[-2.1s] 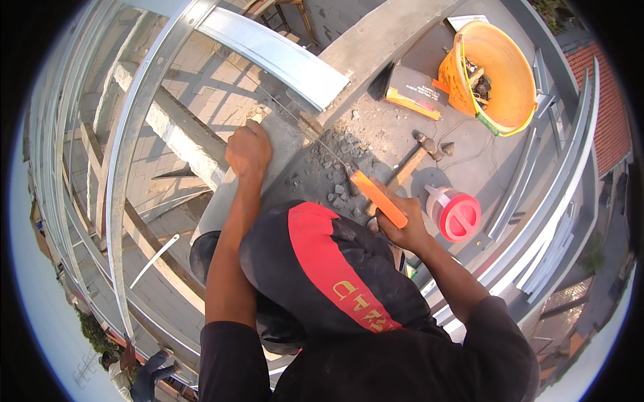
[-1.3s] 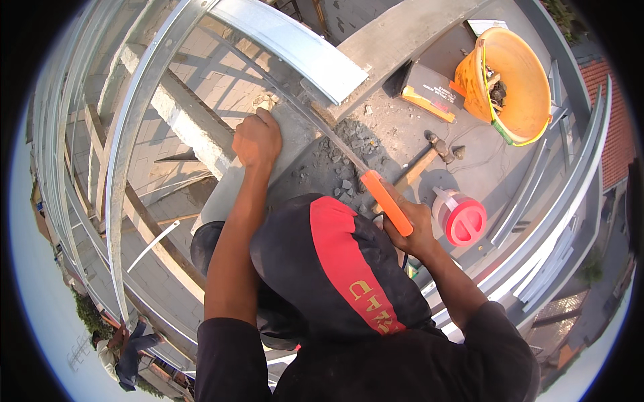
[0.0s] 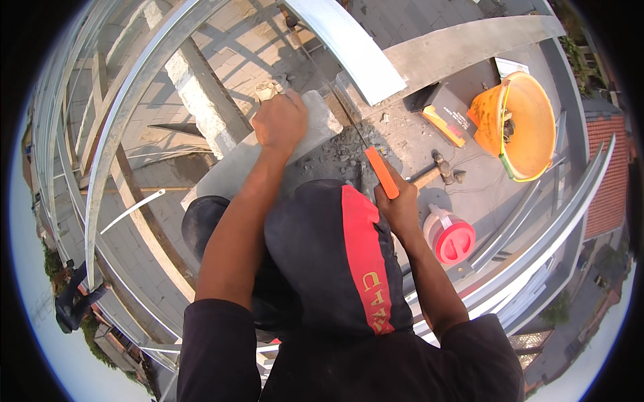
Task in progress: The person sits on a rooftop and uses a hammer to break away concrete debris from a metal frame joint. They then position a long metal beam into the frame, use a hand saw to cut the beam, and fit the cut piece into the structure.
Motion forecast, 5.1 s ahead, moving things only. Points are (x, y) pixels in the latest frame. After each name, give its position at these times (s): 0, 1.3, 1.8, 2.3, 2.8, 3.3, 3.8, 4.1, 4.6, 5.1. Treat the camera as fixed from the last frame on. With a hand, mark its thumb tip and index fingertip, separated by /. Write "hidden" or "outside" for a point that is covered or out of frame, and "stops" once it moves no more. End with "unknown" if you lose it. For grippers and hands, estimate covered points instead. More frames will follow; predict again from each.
hand saw with orange handle: (360, 136) (371, 153) (392, 198) (387, 185) (364, 141) (380, 191) (380, 192) (358, 157) (373, 188) (381, 162)
right hand: (387, 195)/(387, 165) (397, 198)/(401, 186) (407, 241)/(409, 235) (400, 223)/(402, 222) (384, 183)/(386, 186) (405, 241)/(403, 242) (401, 239)/(402, 242) (381, 209)/(382, 212) (396, 237)/(396, 238) (399, 222)/(403, 220)

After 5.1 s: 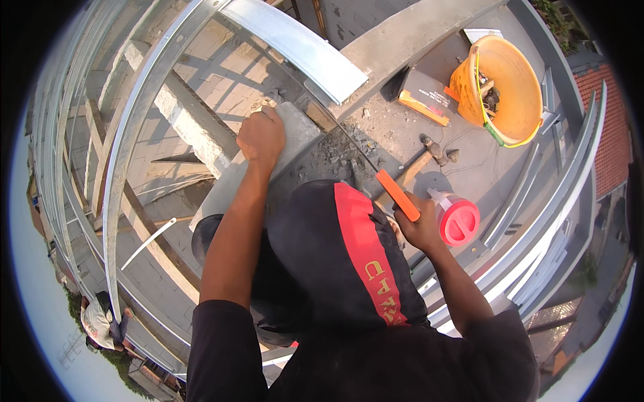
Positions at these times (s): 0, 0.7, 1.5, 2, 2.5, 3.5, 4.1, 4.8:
hand saw with orange handle: (366, 159) (384, 189) (377, 178) (367, 178) (373, 185) (364, 159) (364, 163) (348, 144)
right hand: (394, 214)/(399, 212) (413, 234)/(412, 233) (409, 223)/(408, 226) (400, 229)/(396, 227) (406, 231)/(404, 231) (389, 207)/(392, 202) (393, 202)/(396, 206) (373, 179)/(374, 183)

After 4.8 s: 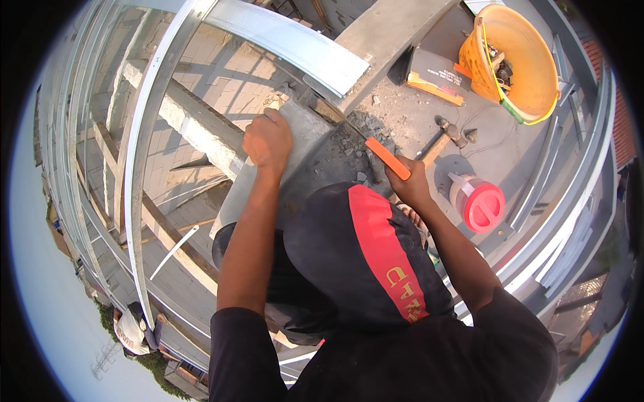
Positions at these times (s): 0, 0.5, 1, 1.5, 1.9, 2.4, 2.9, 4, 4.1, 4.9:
hand saw with orange handle: (357, 131) (358, 131) (364, 159) (380, 173) (371, 161) (389, 167) (372, 147) (365, 152) (358, 139) (343, 134)
left hand: (269, 108)/(270, 127) (266, 108)/(267, 126) (263, 112)/(264, 128) (262, 113)/(262, 130) (265, 105)/(266, 123) (267, 110)/(267, 128) (264, 112)/(265, 129) (270, 108)/(273, 126) (269, 108)/(273, 125) (250, 107)/(262, 112)
right hand: (387, 164)/(389, 167) (392, 176)/(395, 178) (398, 203)/(399, 204) (415, 218)/(415, 216) (403, 203)/(405, 207) (434, 226)/(440, 219) (426, 196)/(420, 201) (400, 201)/(405, 197) (400, 202)/(405, 197) (379, 196)/(387, 190)

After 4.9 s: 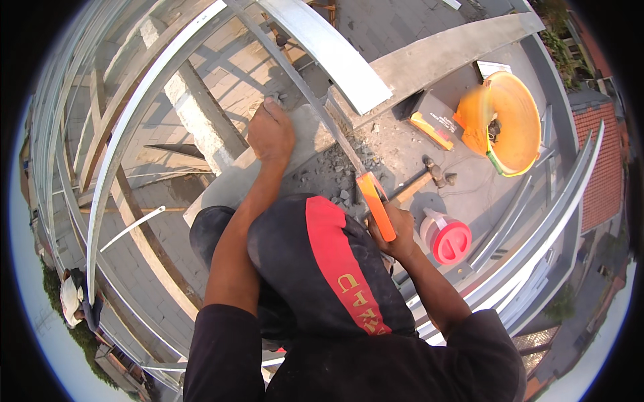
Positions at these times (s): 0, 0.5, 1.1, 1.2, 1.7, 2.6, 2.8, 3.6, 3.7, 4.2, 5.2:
hand saw with orange handle: (348, 151) (343, 138) (350, 144) (344, 146) (351, 143) (356, 158) (359, 150) (356, 145) (356, 144) (368, 173) (367, 163)
left hand: (271, 99)/(277, 109) (269, 100)/(271, 105) (268, 101)/(271, 106) (268, 100)/(271, 105) (269, 101)/(272, 106) (272, 100)/(275, 107) (272, 100)/(274, 107) (287, 104)/(282, 119) (286, 108)/(281, 123) (283, 103)/(278, 120) (281, 102)/(277, 120)
right hand: (367, 214)/(375, 211) (356, 201)/(363, 195) (362, 193)/(367, 188) (363, 203)/(368, 196) (368, 204)/(371, 199) (377, 214)/(380, 214) (379, 193)/(384, 199) (382, 194)/(384, 196) (382, 193)/(384, 195) (394, 219)/(394, 219) (382, 213)/(384, 212)

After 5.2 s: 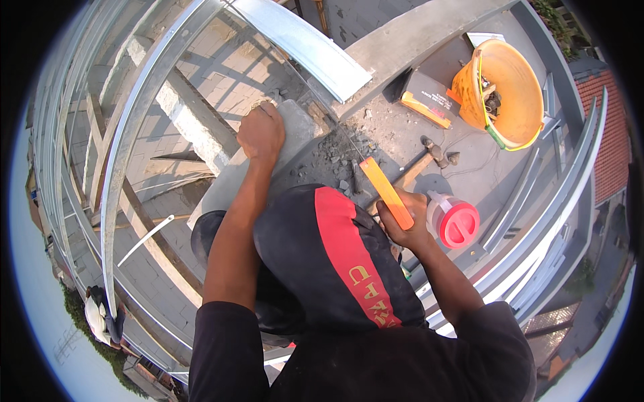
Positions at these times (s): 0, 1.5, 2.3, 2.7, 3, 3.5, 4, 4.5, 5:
hand saw with orange handle: (357, 151) (350, 144) (353, 145) (347, 146) (348, 144) (349, 143) (353, 150) (343, 142) (353, 154)
right hand: (378, 201)/(380, 200) (377, 191)/(383, 190) (377, 192)/(379, 192) (381, 196)/(383, 197) (380, 191)/(381, 187) (375, 198)/(376, 194) (378, 211)/(380, 209) (369, 183)/(377, 181) (380, 204)/(386, 204)

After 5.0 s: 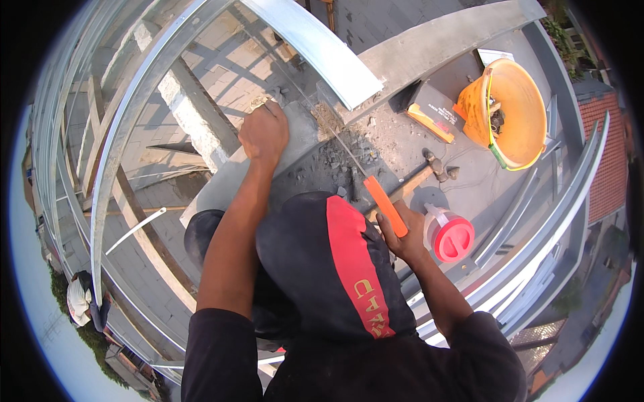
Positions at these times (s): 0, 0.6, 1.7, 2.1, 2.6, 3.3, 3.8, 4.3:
hand saw with orange handle: (356, 163) (357, 157) (346, 150) (364, 164) (367, 166) (366, 165) (356, 162) (360, 169)
right hand: (379, 215)/(385, 215) (381, 194)/(384, 197) (375, 199)/(378, 202) (388, 225)/(391, 225) (387, 219)/(388, 215) (389, 223)/(389, 218) (383, 223)/(384, 223) (383, 223)/(382, 220)

